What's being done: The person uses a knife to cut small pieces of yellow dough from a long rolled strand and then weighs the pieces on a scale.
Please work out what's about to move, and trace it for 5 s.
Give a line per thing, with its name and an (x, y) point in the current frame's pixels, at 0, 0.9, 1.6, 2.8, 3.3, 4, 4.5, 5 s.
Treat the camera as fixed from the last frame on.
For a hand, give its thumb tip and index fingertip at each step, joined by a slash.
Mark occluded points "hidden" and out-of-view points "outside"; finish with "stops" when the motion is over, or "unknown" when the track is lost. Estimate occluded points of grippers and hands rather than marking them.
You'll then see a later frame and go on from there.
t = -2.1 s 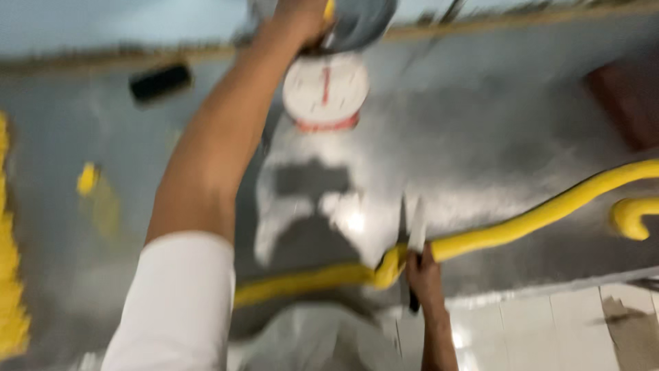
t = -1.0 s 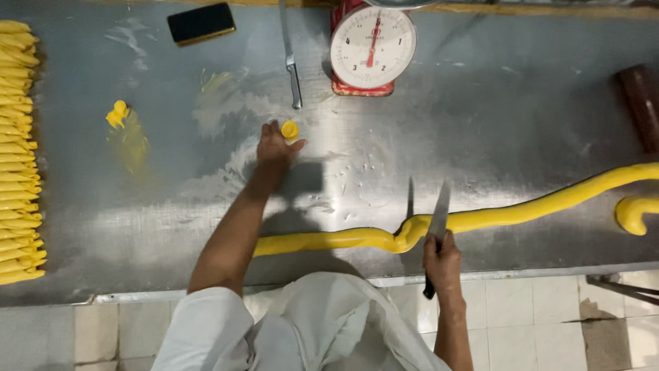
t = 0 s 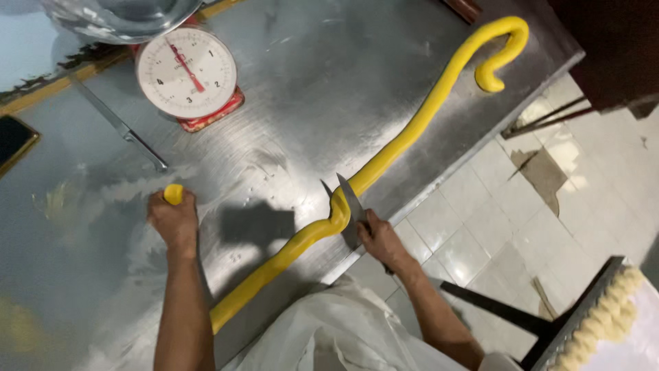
black-handled kitchen knife: (359, 214) (386, 148) (352, 73) (357, 78) (348, 60) stops
red dial scale with steel bowl: (186, 72) (186, 72) (186, 72) (186, 72) (186, 72) outside outside (42, 101)
small yellow dough piece: (174, 194) (185, 176) (168, 231) (163, 192) (174, 186) (157, 165) (169, 166) (209, 133)
left hand: (188, 186)/(178, 190) (199, 175)/(174, 176) (338, 128)/(313, 103) (186, 190)/(140, 187) (197, 176)/(149, 181) (201, 173)/(180, 166) (202, 179)/(184, 171) (222, 150)/(206, 143)
right hand: (361, 220)/(366, 216) (389, 170)/(391, 151) (349, 93)/(356, 73) (364, 109)/(375, 81) (305, 99)/(311, 71) (123, 96)/(108, 78) (109, 96)/(84, 65) (328, 150)/(323, 130)

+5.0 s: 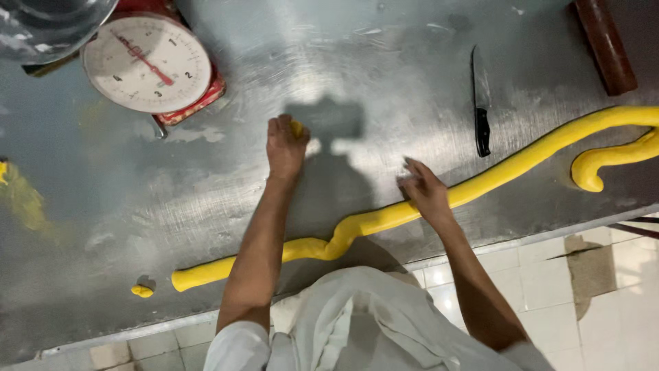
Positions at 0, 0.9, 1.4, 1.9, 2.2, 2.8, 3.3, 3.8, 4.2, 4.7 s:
black-handled kitchen knife: (481, 103) (481, 103) (481, 103) (481, 103) (481, 103) (481, 103) (472, 117) (426, 213) (253, 269) (234, 267)
small yellow dough piece: (295, 129) (248, 105) (241, 206) (280, 102) (281, 99) (262, 120) (222, 117) stops
left hand: (302, 132)/(291, 120) (247, 110)/(227, 91) (237, 210)/(211, 194) (283, 117)/(266, 97) (283, 121)/(267, 94) (281, 119)/(257, 106) (264, 180)/(237, 169) (200, 300)/(169, 276) (230, 257)/(219, 232) (245, 246)/(237, 229)
right hand: (404, 180)/(410, 157) (260, 200)/(253, 177) (411, 100)/(445, 87) (399, 188)/(401, 167) (434, 196)/(441, 177) (459, 176)/(473, 158) (466, 118)/(479, 116) (432, 180)/(435, 177) (282, 258)/(287, 240) (262, 269)/(266, 251)

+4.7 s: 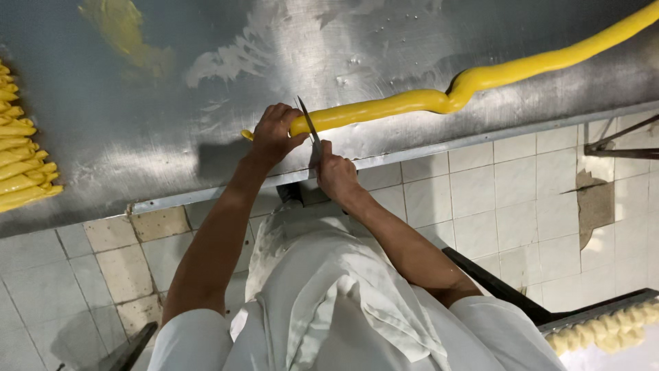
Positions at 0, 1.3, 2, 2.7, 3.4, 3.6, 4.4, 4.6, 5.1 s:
black-handled kitchen knife: (316, 144) (413, 212) (506, 97) (539, 59) (515, 84) (512, 86) (488, 88) (490, 89) (564, 35)
small yellow dough piece: hidden (258, 101) outside outside outside outside outside outside outside
left hand: (306, 137)/(301, 115) (268, 97)/(249, 74) outside outside outside outside outside outside outside
right hand: (319, 165)/(325, 145) (376, 192)/(379, 180) (434, 131)/(440, 121) (459, 108)/(462, 106) (452, 124)/(454, 122) (452, 125)/(454, 122) (448, 122)/(449, 119) (449, 121)/(451, 115) (443, 119)/(448, 118)

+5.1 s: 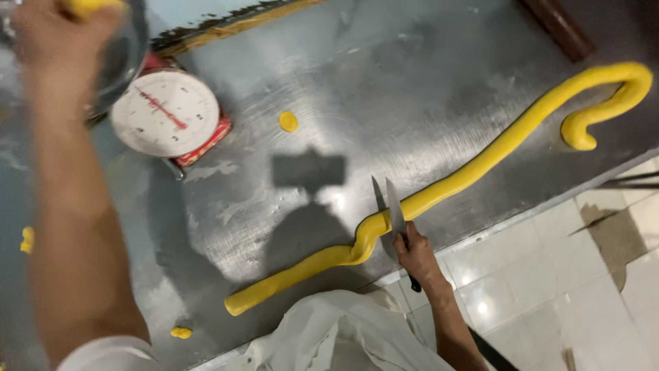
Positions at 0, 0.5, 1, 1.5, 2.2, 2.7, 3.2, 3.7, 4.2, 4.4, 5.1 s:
black-handled kitchen knife: (399, 229) (419, 224) (417, 230) (362, 249) (304, 271) (303, 268) (299, 257) (368, 279) (388, 211) (393, 205) (393, 199)
small yellow dough piece: (95, 6) (288, 117) (293, 114) hidden hidden hidden hidden (273, 106) stops
small yellow dough piece: hidden hidden hidden hidden hidden hidden (282, 264) (216, 250) outside outside outside
left hand: (129, 32)/(105, 7) (294, 131)/(285, 95) (299, 129)/(289, 108) (266, 187)/(256, 167) (289, 269)/(279, 248) (287, 272)/(275, 247) (287, 270)/(278, 256) (208, 252)/(213, 236) outside (76, 10)/outside (98, 23)/outside
right hand: (396, 235)/(401, 232) (412, 229)/(417, 229) (411, 235)/(416, 236) (360, 259)/(359, 248) (309, 290)/(313, 280) (311, 284)/(314, 278) (302, 274)/(309, 263) (363, 282)/(366, 275) (389, 223)/(391, 213) (393, 213)/(396, 202) (393, 209)/(396, 200)

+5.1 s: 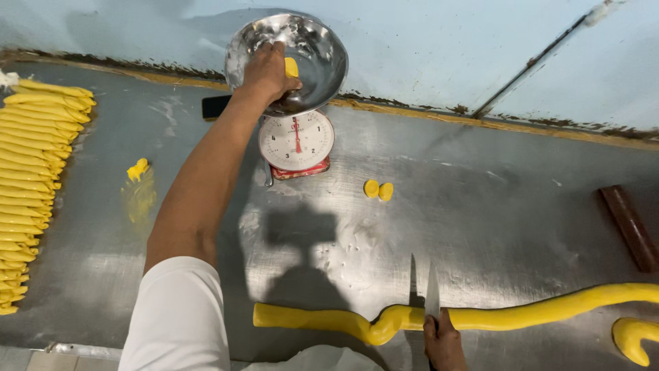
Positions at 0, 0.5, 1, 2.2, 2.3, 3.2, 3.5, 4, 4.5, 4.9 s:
black-handled kitchen knife: (432, 309) (433, 311) (423, 318) (420, 320) (389, 326) (318, 331) (321, 328) (320, 325) (328, 347) (404, 364)
small yellow dough piece: (291, 68) (281, 74) (423, 95) hidden hidden hidden hidden hidden hidden (414, 227)
small yellow dough piece: hidden hidden hidden hidden hidden hidden hidden (307, 319) (294, 311) (274, 318)
left hand: (301, 88)/(281, 51) (295, 89)/(279, 47) (325, 107)/(323, 92) (388, 212)/(389, 182) unknown
right hand: (430, 319)/(434, 311) (429, 314)/(436, 302) (418, 319)/(426, 319) (413, 332)/(417, 329) (384, 336)/(388, 328) (317, 350)/(324, 341) (317, 347)/(324, 341) (321, 348)/(330, 332) (331, 359)/(337, 348) (398, 368)/(402, 364)

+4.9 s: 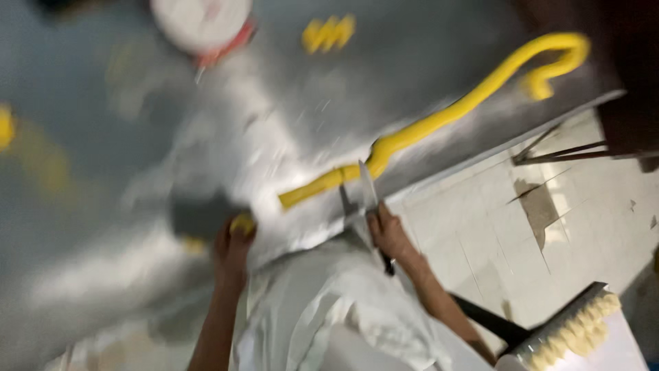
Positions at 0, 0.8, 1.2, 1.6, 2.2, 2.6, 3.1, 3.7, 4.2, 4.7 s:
black-handled kitchen knife: (374, 211) (430, 131) (416, 112) (417, 106) (326, 196) (312, 198) (310, 198) (335, 206) (383, 172) (393, 149)
small yellow dough piece: (242, 224) outside outside outside stops
small yellow dough piece: hidden hidden hidden hidden hidden hidden (292, 184) (272, 165) outside outside
left hand: (245, 225)/(244, 215) (332, 50)/(329, 28) (325, 61)/(323, 29) (328, 56)/(315, 14) (282, 211)/(265, 185) (300, 194)/(289, 173) (299, 192)/(290, 174) (284, 173)/(268, 157) outside outside
right hand: (370, 216)/(372, 212) (427, 136)/(431, 135) (414, 113)/(418, 115) (418, 113)/(419, 120) (333, 206)/(331, 191) (317, 214)/(321, 206) (317, 214)/(321, 205) (344, 222)/(344, 208) (384, 184)/(385, 175) (391, 152)/(393, 147)

